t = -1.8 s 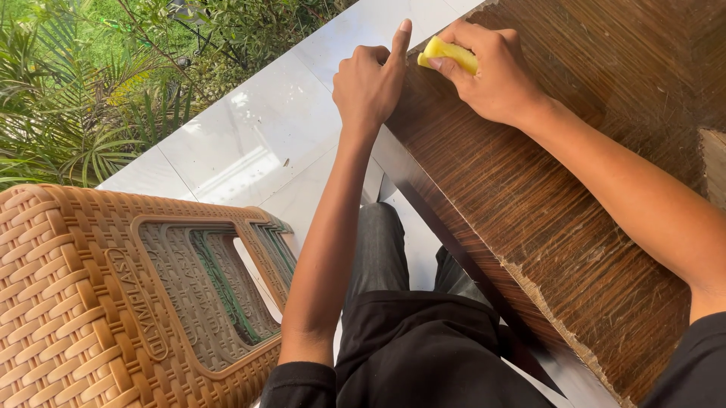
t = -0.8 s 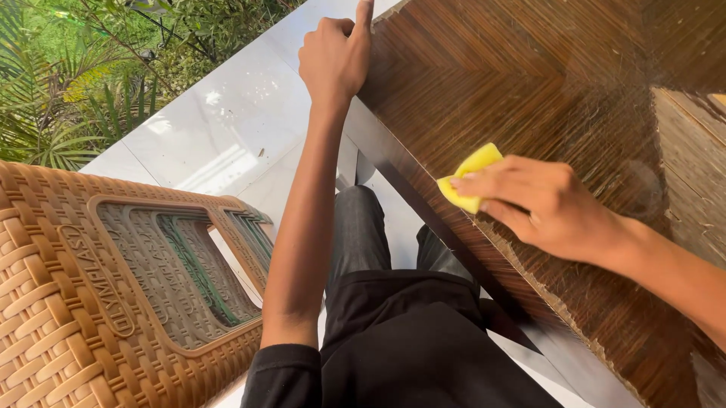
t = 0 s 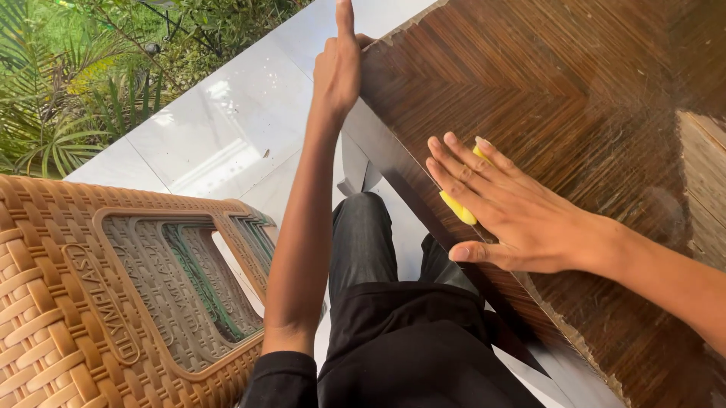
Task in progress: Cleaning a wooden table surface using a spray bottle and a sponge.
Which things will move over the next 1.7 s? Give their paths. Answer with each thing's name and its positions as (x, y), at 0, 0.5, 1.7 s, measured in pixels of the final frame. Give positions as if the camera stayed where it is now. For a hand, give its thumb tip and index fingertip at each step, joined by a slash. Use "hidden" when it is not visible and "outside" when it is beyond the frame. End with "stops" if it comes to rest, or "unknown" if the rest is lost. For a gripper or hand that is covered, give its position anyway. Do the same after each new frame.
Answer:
yellow sponge: (465, 190) (419, 114) (428, 80)
left hand: (348, 21)/(357, 14) (354, 24)/outside (374, 20)/(367, 31)
right hand: (456, 262)/(432, 159) (395, 180)/(377, 82) (435, 95)/(441, 93)

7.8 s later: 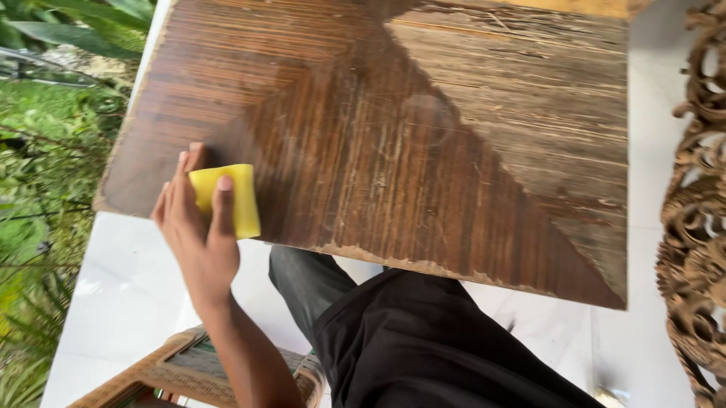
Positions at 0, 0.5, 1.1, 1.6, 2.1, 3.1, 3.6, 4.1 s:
yellow sponge: (226, 201) (453, 279) (354, 92) (464, 230) (542, 275) (556, 263) (564, 257) (442, 243)
left hand: (220, 175)/(198, 152) (428, 284)/(416, 264) (140, 119)/(108, 134) (129, 124)/(114, 136) (135, 129)/(106, 122) (148, 118)/(112, 123) (135, 112)/(102, 112) unknown

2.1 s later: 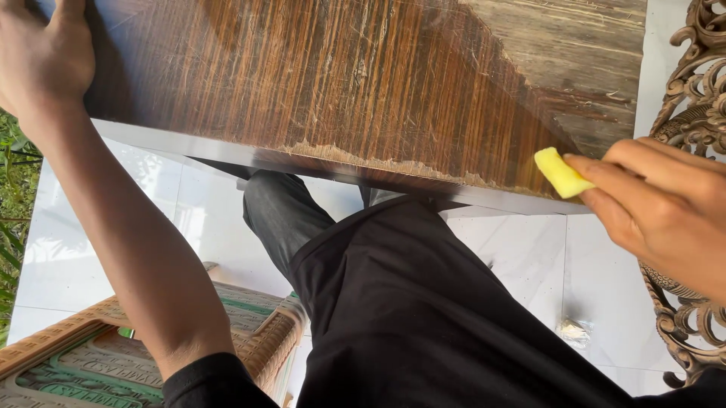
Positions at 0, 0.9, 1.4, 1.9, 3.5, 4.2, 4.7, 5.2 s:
yellow sponge: (563, 173) (579, 160) (588, 153) (459, 132) (507, 119) (404, 46) outside (420, 99)
left hand: (76, 5)/outside outside/(46, 1) outside unknown

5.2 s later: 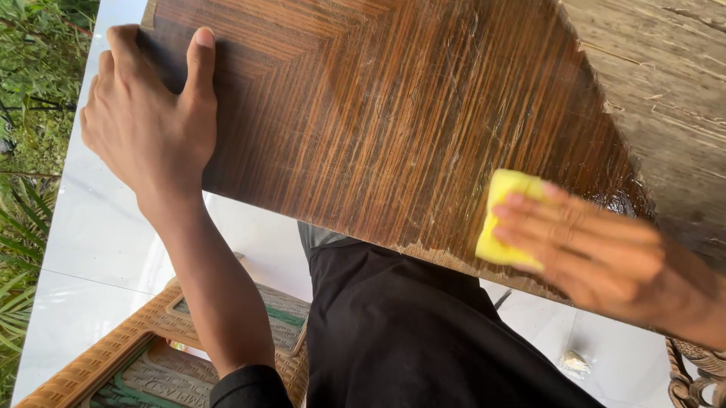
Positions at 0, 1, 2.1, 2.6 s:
yellow sponge: (514, 219) (439, 181) (450, 83) (390, 59)
left hand: (210, 40)/(144, 50) (213, 37)/(138, 37) (202, 43)/(137, 32) (195, 40)/(145, 48)
right hand: (523, 251)/(502, 240) (453, 228)/(424, 208) (447, 120)/(453, 108) (416, 66)/(407, 68)

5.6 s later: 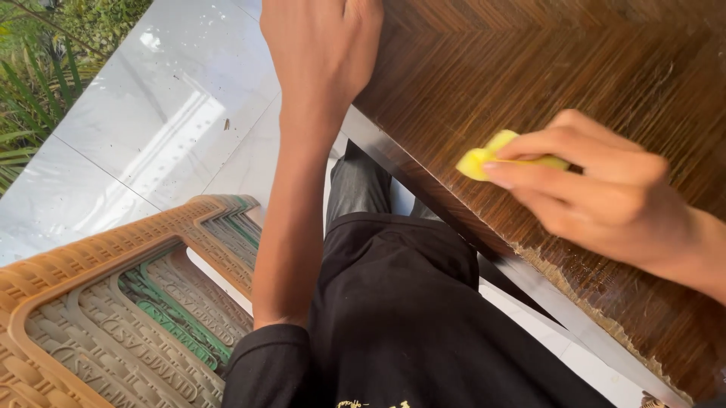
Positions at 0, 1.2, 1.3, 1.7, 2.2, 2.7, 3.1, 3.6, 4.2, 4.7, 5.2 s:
yellow sponge: (499, 159) (492, 3) outside (513, 6) (462, 25) (559, 16) outside outside outside outside (683, 169)
right hand: (497, 169)/(488, 162) (500, 14)/(493, 7) outside (513, 23)/(505, 20) (476, 30)/(470, 33) (573, 12)/(568, 7) outside outside outside outside (713, 157)/(689, 125)

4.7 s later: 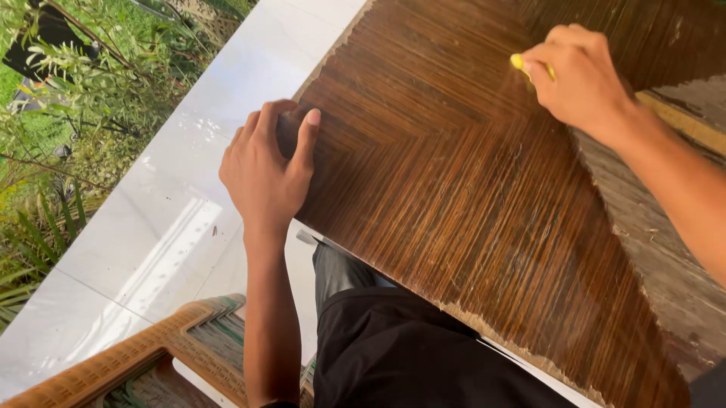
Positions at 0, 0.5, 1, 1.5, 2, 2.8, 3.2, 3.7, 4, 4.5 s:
yellow sponge: (524, 65) (558, 216) (671, 293) outside outside outside (636, 285) (621, 296) (659, 384) (621, 345)
left hand: (312, 113)/(290, 113) (316, 108)/(291, 110) (322, 111)/(283, 93) (314, 105)/(279, 81) (318, 126)/(277, 104) (520, 255)/(553, 201) (522, 252)/(553, 198) (522, 251)/(553, 197) (521, 253)/(554, 198) (525, 245)/(561, 197)
right hand: (525, 73)/(521, 67) (572, 204)/(550, 182) (708, 284)/(669, 228) outside outside outside (642, 302)/(646, 272) (632, 323)/(627, 284) outside/(662, 368) (636, 404)/(623, 347)

